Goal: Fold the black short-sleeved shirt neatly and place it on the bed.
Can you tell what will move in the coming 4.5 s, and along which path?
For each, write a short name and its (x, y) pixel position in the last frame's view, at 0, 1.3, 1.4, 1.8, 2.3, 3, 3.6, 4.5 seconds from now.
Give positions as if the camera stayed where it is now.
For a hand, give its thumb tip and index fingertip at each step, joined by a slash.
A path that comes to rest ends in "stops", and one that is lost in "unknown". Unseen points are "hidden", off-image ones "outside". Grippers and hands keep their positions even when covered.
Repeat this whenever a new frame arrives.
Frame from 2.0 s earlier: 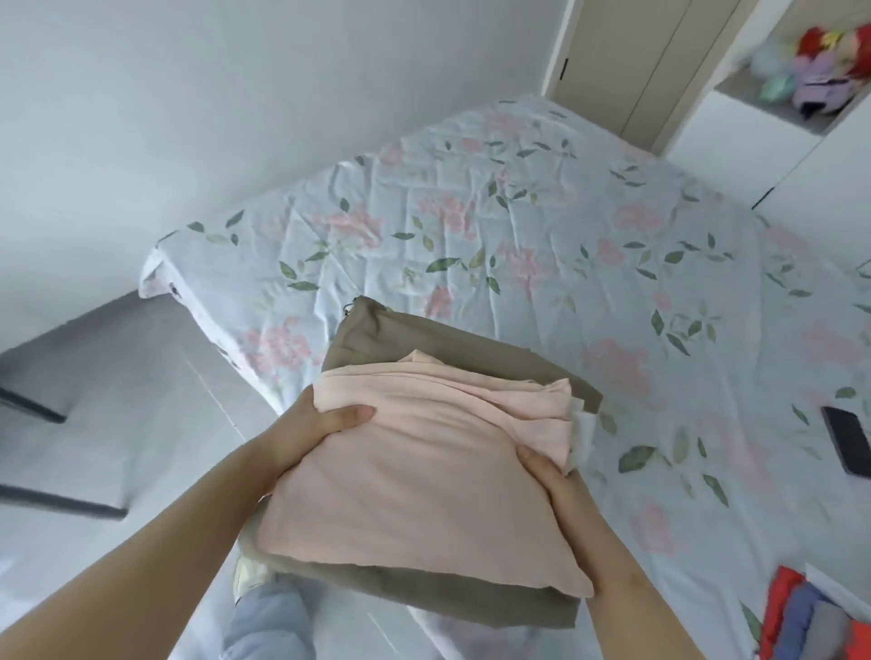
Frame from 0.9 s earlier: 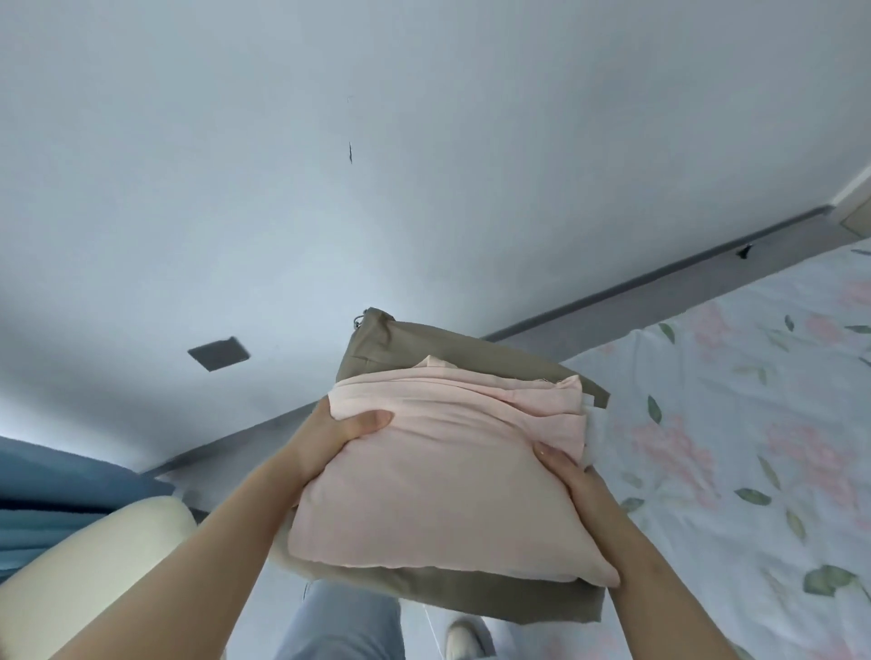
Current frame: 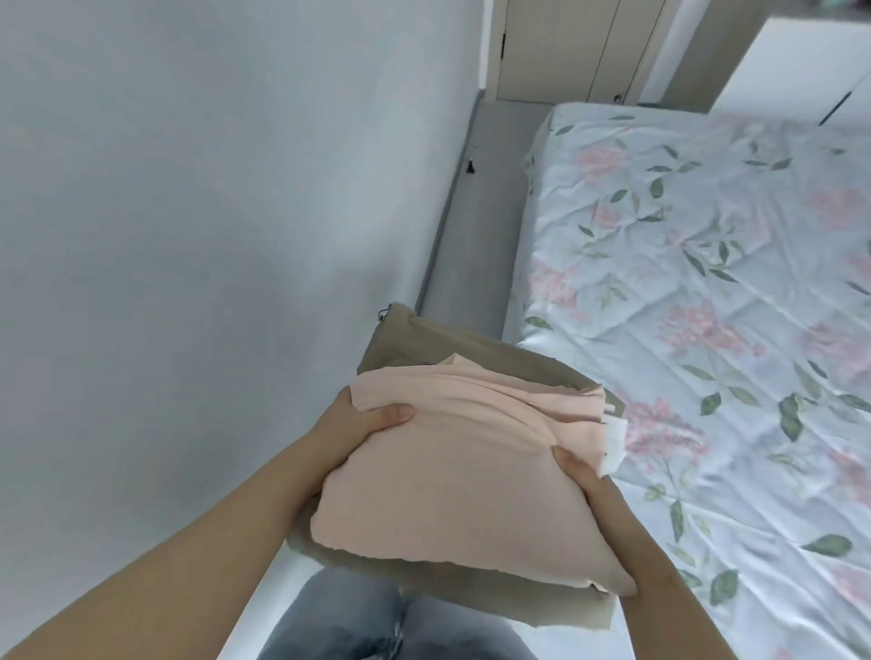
folded clothes stack with pink top: (465, 469) (621, 179) (626, 171) (632, 172) (623, 177) (624, 168) (624, 168) hidden
left hand: (416, 411)/(412, 381) (641, 109)/(635, 123) (646, 112)/(645, 115) (659, 125)/(656, 140) (644, 138)/(664, 127) (598, 153)/(631, 153) (650, 226)/(696, 235) outside
right hand: (551, 451)/(537, 439) (671, 182)/(668, 192) (671, 178)/(668, 187) (655, 177)/(656, 186) (641, 193)/(650, 219) (585, 166)/(623, 169) (634, 258)/(684, 276) outside

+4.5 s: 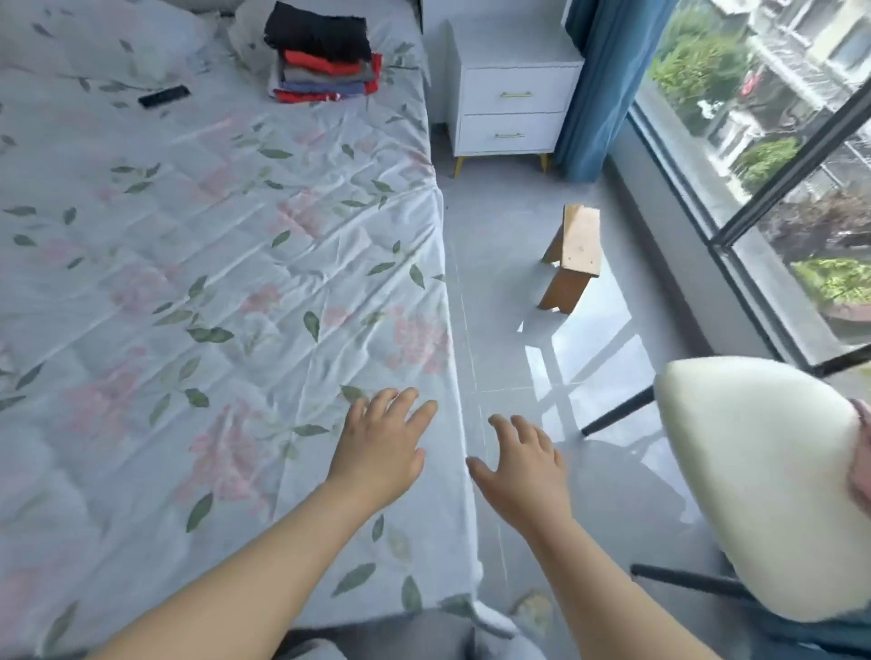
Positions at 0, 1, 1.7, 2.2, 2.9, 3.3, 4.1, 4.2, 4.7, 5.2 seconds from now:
folded clothes stack with black top: (323, 54) (323, 54) (323, 54) (323, 54) (328, 54) (326, 50) (332, 79) (331, 80) (330, 76) (335, 38)
left hand: (426, 435)/(433, 386) (509, 164)/(499, 136) (434, 46)/(419, 31) outside (304, 19)/(277, 10) (300, 28)/(269, 32) (309, 58)/(300, 91) (308, 62)/(300, 94) (304, 55)/(305, 85) (307, 14)/(308, 42)
right hand: (471, 448)/(492, 406) (536, 167)/(535, 150) (460, 44)/(453, 37) outside (341, 39)/(362, 53) (327, 33)/(325, 20) (322, 52)/(326, 64) (321, 52)/(325, 65) (320, 49)/(325, 61) (328, 8)/(332, 21)

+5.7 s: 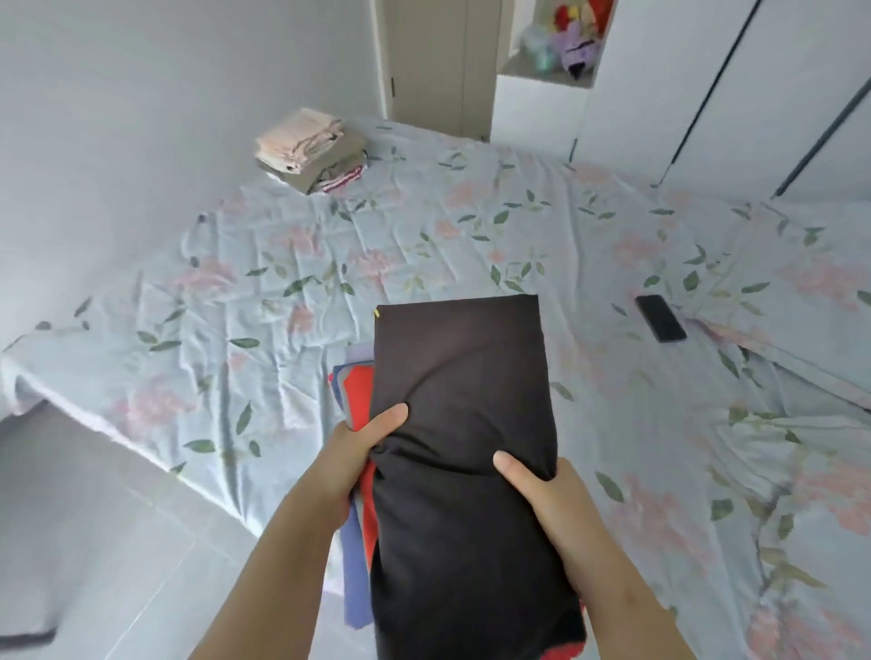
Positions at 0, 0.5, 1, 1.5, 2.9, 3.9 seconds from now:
folded clothes stack with black top: (460, 469) (83, 470) outside outside (203, 189) (224, 203)
left hand: (411, 412)/(415, 414) outside/(14, 445) outside outside (207, 163)/(217, 183) (224, 198)/(250, 189)
right hand: (493, 456)/(509, 452) (60, 442)/(139, 433) outside outside (204, 170)/(233, 200) (196, 205)/(225, 206)

